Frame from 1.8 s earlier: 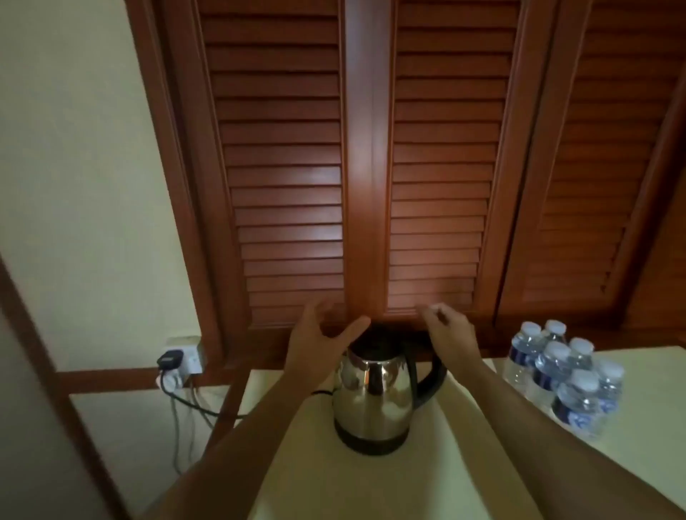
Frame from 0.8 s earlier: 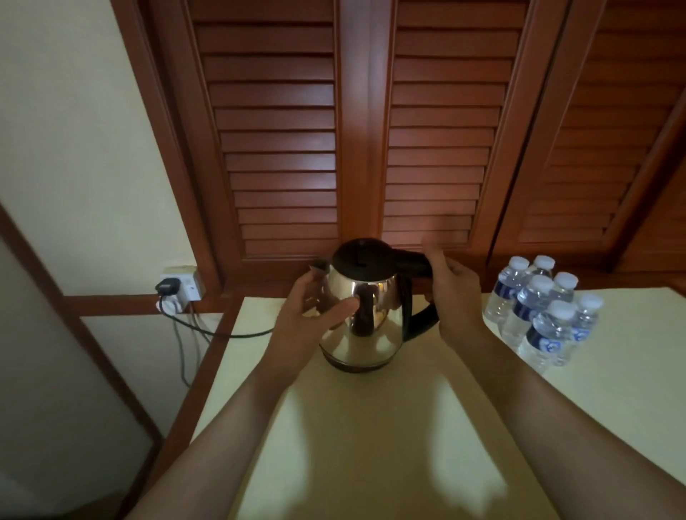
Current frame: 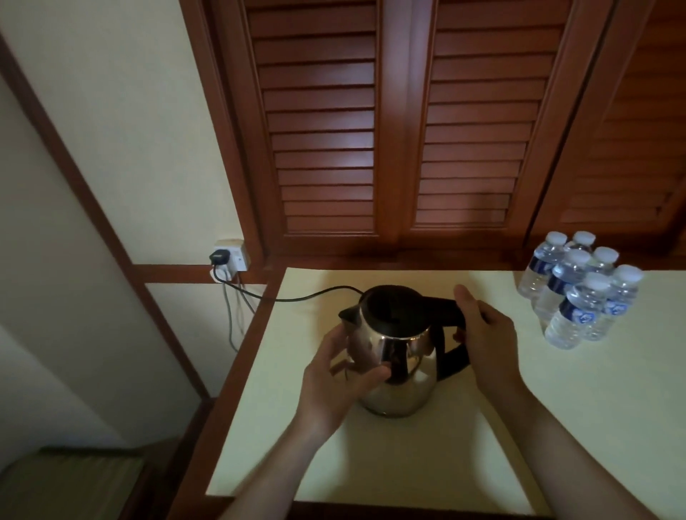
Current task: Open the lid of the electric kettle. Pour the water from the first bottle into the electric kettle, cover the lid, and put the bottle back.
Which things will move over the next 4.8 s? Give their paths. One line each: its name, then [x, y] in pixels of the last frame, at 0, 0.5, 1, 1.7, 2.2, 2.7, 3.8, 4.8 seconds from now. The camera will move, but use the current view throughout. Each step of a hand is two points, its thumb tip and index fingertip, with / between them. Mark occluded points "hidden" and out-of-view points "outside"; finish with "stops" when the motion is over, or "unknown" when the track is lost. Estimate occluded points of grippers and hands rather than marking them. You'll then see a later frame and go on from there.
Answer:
hinged kettle lid: [393, 309] [385, 311] [384, 310] [468, 283] [464, 279] stops
small water bottle: [577, 311] [577, 311] [577, 311] [577, 311] [577, 311] [577, 311] [602, 343] [433, 384]
white bottle cap: [597, 282] [597, 282] [597, 282] [597, 282] [597, 282] [597, 282] [632, 301] [464, 344]
left hand: [385, 371]/[357, 323] [380, 381]/[348, 332] [382, 391]/[347, 335] [378, 390]/[347, 336] [381, 390]/[344, 340] [531, 457]/[502, 414] [637, 369]/[607, 348] [459, 429]/[439, 382]
right hand: [461, 287]/[456, 326] [395, 290]/[416, 299] [390, 293]/[415, 300] [489, 284]/[463, 310] [509, 283]/[458, 291] [574, 334]/[569, 331] [622, 302]/[633, 306] [456, 342]/[493, 369]

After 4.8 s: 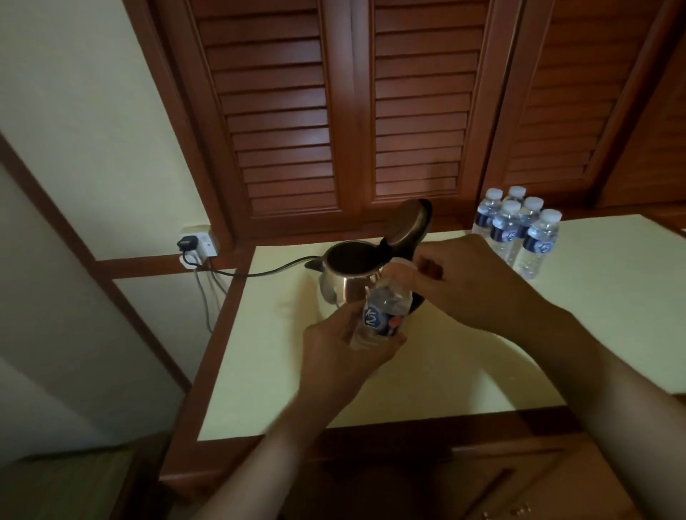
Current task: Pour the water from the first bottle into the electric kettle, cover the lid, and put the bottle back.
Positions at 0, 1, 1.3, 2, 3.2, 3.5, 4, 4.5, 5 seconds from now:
small water bottle: [383, 311] [334, 332] [318, 321] [289, 253] [294, 248] [293, 246] [296, 243] stops
white bottle cap: [401, 268] [410, 317] hidden hidden hidden hidden hidden hidden hidden
left hand: [403, 339]/[386, 306] [352, 351]/[340, 326] [340, 335]/[326, 309] [303, 276]/[284, 245] [287, 267]/[287, 226] [287, 266]/[286, 224] [295, 264]/[288, 220] [289, 263]/[287, 220] [283, 258]/[291, 217]
right hand: [392, 264]/[427, 287] [407, 321]/[406, 320] [416, 364]/[416, 356] [416, 366]/[410, 347] [413, 360]/[408, 336] stops

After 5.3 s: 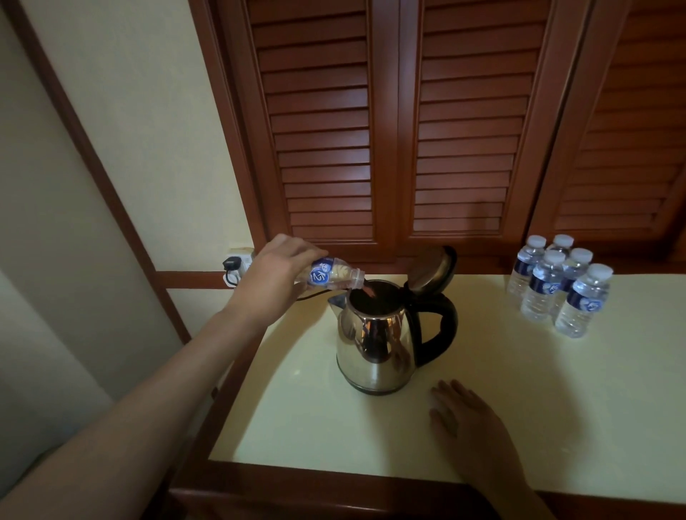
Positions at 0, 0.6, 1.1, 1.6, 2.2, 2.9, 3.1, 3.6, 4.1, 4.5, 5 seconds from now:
small water bottle: [323, 272] [335, 265] [335, 259] [305, 353] [325, 374] [322, 379] [321, 381] [326, 380] [361, 381] [447, 391] [648, 351]
white bottle cap: hidden hidden hidden hidden [319, 329] [313, 348] [321, 350] [341, 354] [359, 358] [451, 362] [675, 321]
left hand: [309, 287]/[321, 252] [320, 262]/[336, 243] [318, 258]/[328, 233] [327, 373]/[301, 341] [342, 397]/[329, 365] [342, 397]/[326, 365] [341, 392]/[326, 365] [343, 393]/[322, 365] [385, 423]/[352, 380] [431, 418]/[438, 390] [616, 381]/[610, 356]
right hand: [432, 411]/[432, 386] [434, 416]/[434, 391] [430, 415]/[438, 387] [425, 399]/[432, 397] [323, 333]/[315, 312] [302, 351]/[330, 338] [292, 336]/[329, 339] [291, 348]/[320, 339] [334, 389]/[363, 350] [426, 409]/[460, 376] [630, 372]/[653, 345]

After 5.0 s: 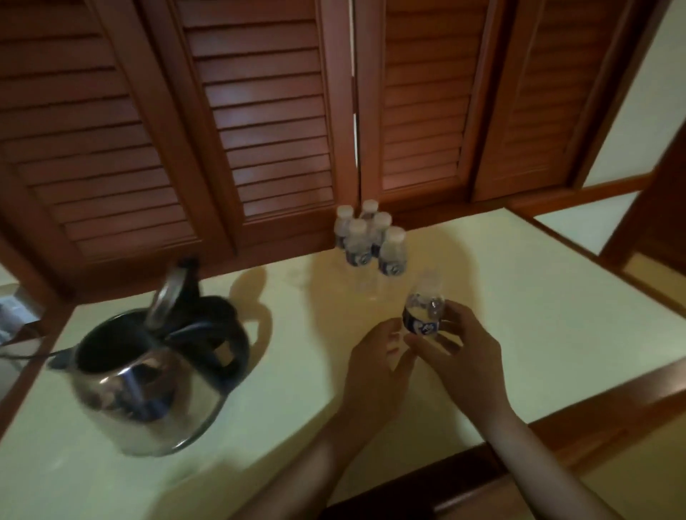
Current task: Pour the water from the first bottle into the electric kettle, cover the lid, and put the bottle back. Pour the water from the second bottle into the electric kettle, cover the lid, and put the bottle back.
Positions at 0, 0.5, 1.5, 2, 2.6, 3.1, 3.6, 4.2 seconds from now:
small water bottle: [422, 314] [501, 250] [479, 214] stops
small water bottle: [392, 263] [392, 263] [392, 263] [392, 263] [394, 277] [335, 330] [226, 403] [143, 425]
white bottle cap: [430, 283] [520, 216] [491, 180] stops
white bottle cap: [394, 235] [394, 235] [394, 235] [394, 235] [401, 243] [346, 284] [182, 367] [157, 406]
left hand: [412, 345]/[408, 319] [501, 267]/[494, 253] [490, 248]/[480, 231] [437, 314]/[433, 303] [416, 305]/[380, 284] [355, 356]/[328, 325] [204, 461]/[187, 415] [122, 479]/[88, 445]
right hand: [410, 340]/[431, 304] [503, 265]/[515, 240] [486, 230]/[508, 211] [439, 246]/[444, 237] [395, 262]/[408, 254] [334, 275]/[376, 286] [168, 373]/[169, 367] [147, 419]/[145, 395]

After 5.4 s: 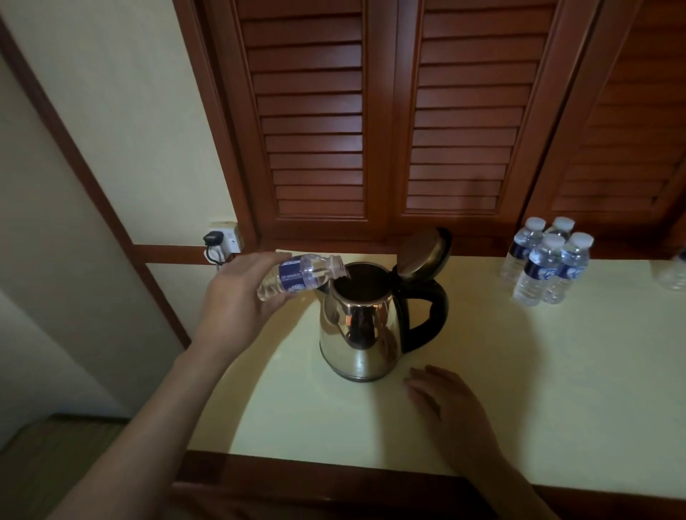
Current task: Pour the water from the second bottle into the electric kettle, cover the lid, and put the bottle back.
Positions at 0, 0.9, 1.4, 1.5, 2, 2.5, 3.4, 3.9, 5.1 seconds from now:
small water bottle: [297, 274] [299, 270] [304, 265] [304, 265] [306, 262] [308, 256] [320, 205] [317, 241] [308, 363]
left hand: [292, 299]/[286, 260] [291, 288]/[291, 253] [291, 284]/[295, 246] [293, 282]/[296, 245] [292, 278]/[298, 241] [289, 267]/[300, 232] [302, 193]/[321, 172] [296, 254]/[309, 217] [320, 381]/[301, 350]
right hand: [414, 393]/[405, 381] [416, 393]/[407, 383] [415, 394]/[408, 382] [415, 394]/[408, 382] [414, 396]/[408, 383] [414, 396]/[408, 384] [415, 393]/[406, 382] [412, 402]/[409, 382] [311, 338]/[310, 309]

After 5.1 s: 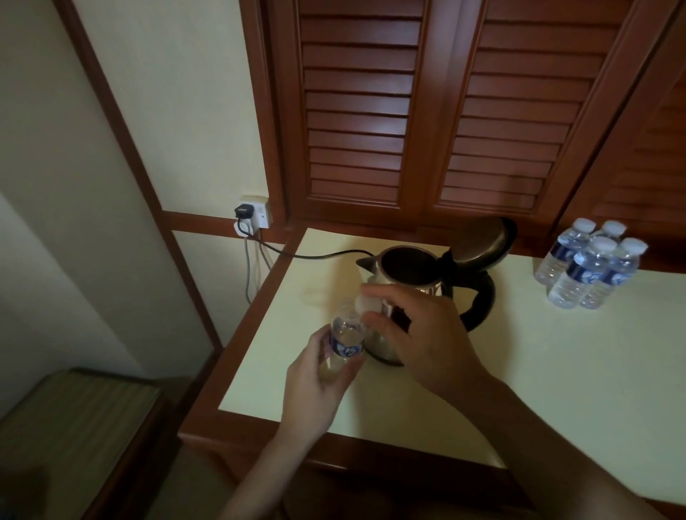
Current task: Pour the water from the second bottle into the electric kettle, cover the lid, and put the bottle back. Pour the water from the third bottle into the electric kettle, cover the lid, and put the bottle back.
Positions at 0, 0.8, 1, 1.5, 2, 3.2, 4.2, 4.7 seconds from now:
small water bottle: [345, 341] [346, 337] [346, 338] [342, 340] [337, 337] outside outside outside
white bottle cap: [369, 305] [348, 304] [348, 307] [344, 307] [342, 308] outside outside outside
left hand: [362, 359]/[344, 327] [361, 359]/[348, 326] [358, 359]/[348, 326] [361, 361]/[348, 326] [364, 369]/[346, 331] outside outside outside/[651, 342]
right hand: [365, 314]/[364, 286] [345, 310]/[338, 305] [357, 308]/[336, 307] [335, 310]/[357, 298] [344, 338]/[360, 318] outside outside outside

